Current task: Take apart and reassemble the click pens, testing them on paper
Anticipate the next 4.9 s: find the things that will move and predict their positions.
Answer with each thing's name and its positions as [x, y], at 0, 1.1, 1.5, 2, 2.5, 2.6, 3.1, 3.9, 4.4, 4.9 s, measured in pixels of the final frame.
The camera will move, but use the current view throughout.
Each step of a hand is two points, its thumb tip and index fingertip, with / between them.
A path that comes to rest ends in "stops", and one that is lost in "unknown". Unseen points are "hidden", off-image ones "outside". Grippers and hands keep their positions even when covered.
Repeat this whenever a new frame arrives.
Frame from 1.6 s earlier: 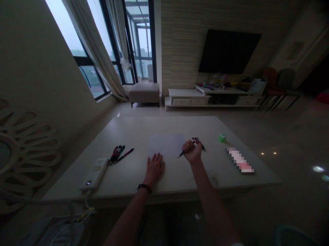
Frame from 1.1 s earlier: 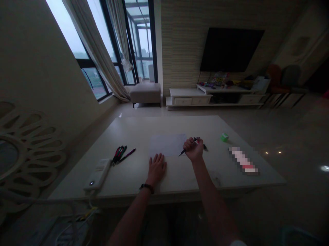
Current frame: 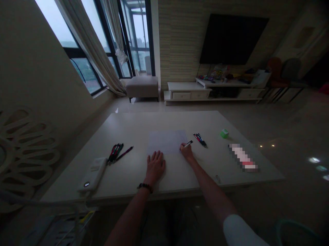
white click pen with black grip: [187, 144] [194, 142] stops
dark red pen barrel: [125, 153] [125, 153] [125, 153] [125, 152] [154, 153] [161, 157] [164, 164] [165, 167] [166, 165] [168, 167]
left hand: [164, 161]/[164, 153] [164, 161]/[163, 154] [164, 162]/[163, 153] [128, 153]/[126, 153] [154, 152]/[152, 151] [163, 157]/[160, 156] [165, 167]/[166, 165] [166, 169]/[165, 170] [166, 168]/[166, 167] [169, 166]/[169, 172]
right hand: [182, 146]/[181, 149] [195, 143]/[195, 136] [198, 144]/[199, 140] [203, 158]/[202, 155] [179, 161]/[177, 170] [174, 159]/[171, 169] [171, 160]/[171, 168] [173, 159]/[170, 169] [173, 157]/[171, 167] [175, 158]/[174, 166]

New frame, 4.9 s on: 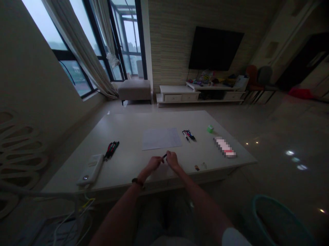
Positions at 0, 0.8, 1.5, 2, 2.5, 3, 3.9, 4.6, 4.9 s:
black pen cap: hidden hidden hidden hidden hidden [167, 151] [169, 150] [170, 158] [174, 149]
left hand: [162, 157]/[163, 163] [160, 158]/[160, 159] [159, 158]/[160, 159] [159, 158]/[159, 159] [159, 158]/[159, 158] [156, 159]/[159, 153] [157, 158]/[158, 157] stops
right hand: [167, 151]/[167, 158] [163, 154]/[164, 155] [162, 154]/[162, 155] [161, 154]/[162, 155] [162, 153]/[163, 154] [166, 150]/[167, 151] [169, 152]/[168, 146] [171, 157]/[171, 153] [173, 150]/[173, 149]

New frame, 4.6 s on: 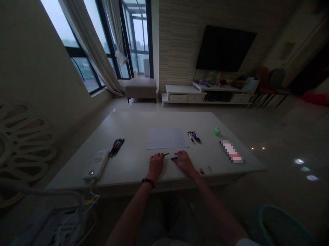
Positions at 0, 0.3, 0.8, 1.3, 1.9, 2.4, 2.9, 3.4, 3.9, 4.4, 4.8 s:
dark red pen barrel: [162, 155] [162, 155] [162, 156] [162, 155] [162, 156] [162, 158] [164, 156] [166, 154] [169, 152] stops
black pen cap: [175, 158] [179, 149] stops
left hand: [163, 157]/[164, 157] [163, 157]/[164, 157] [163, 157]/[164, 157] [163, 157]/[164, 157] [163, 159]/[164, 157] [162, 160]/[164, 159] [163, 160]/[166, 155] [163, 155]/[165, 157] [167, 156]/[170, 155] [170, 152]/[169, 157] [166, 152]/[167, 153]
right hand: [176, 157]/[176, 154] [178, 150]/[178, 149] [192, 143]/[191, 142] [184, 147]/[184, 148] [168, 150]/[164, 157] [166, 150]/[164, 158] [168, 150]/[165, 159] [169, 148]/[167, 155] [172, 147]/[169, 156] unknown

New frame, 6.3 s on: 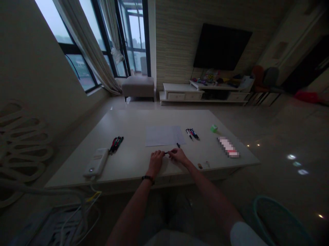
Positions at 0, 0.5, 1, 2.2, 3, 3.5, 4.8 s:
black pen grip section: [168, 153] [171, 152] [179, 149] [174, 146] stops
right hand: [167, 152]/[169, 153] [171, 149]/[173, 149] [182, 149]/[182, 148] [178, 150]/[178, 150] [173, 156]/[172, 156] [175, 151]/[174, 151] [176, 155]/[175, 153]

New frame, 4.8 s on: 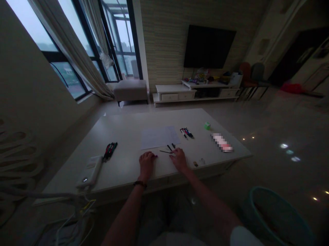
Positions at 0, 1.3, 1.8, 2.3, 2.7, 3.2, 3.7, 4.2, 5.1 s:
thin pen ink refill: [165, 152] [162, 153] [160, 155] [161, 154] [154, 151] [159, 153] stops
right hand: [171, 156]/[171, 154] [168, 153]/[166, 153] [162, 155]/[161, 153] [162, 151]/[161, 149] [167, 151]/[168, 149] [164, 151]/[163, 151] [163, 152]/[161, 152] [163, 151]/[162, 152] [170, 149]/[171, 149]

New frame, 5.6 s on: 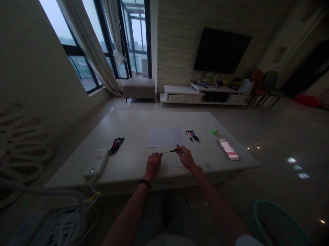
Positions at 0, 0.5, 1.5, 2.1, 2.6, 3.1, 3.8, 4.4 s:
black pen grip section: [173, 151] [168, 153] [166, 155] stops
right hand: [176, 151]/[175, 150] [171, 153]/[169, 153] [167, 154]/[169, 161] [166, 154]/[168, 159] [166, 155]/[168, 159] [166, 155]/[169, 161] [168, 158]/[169, 160] [176, 146]/[176, 145]

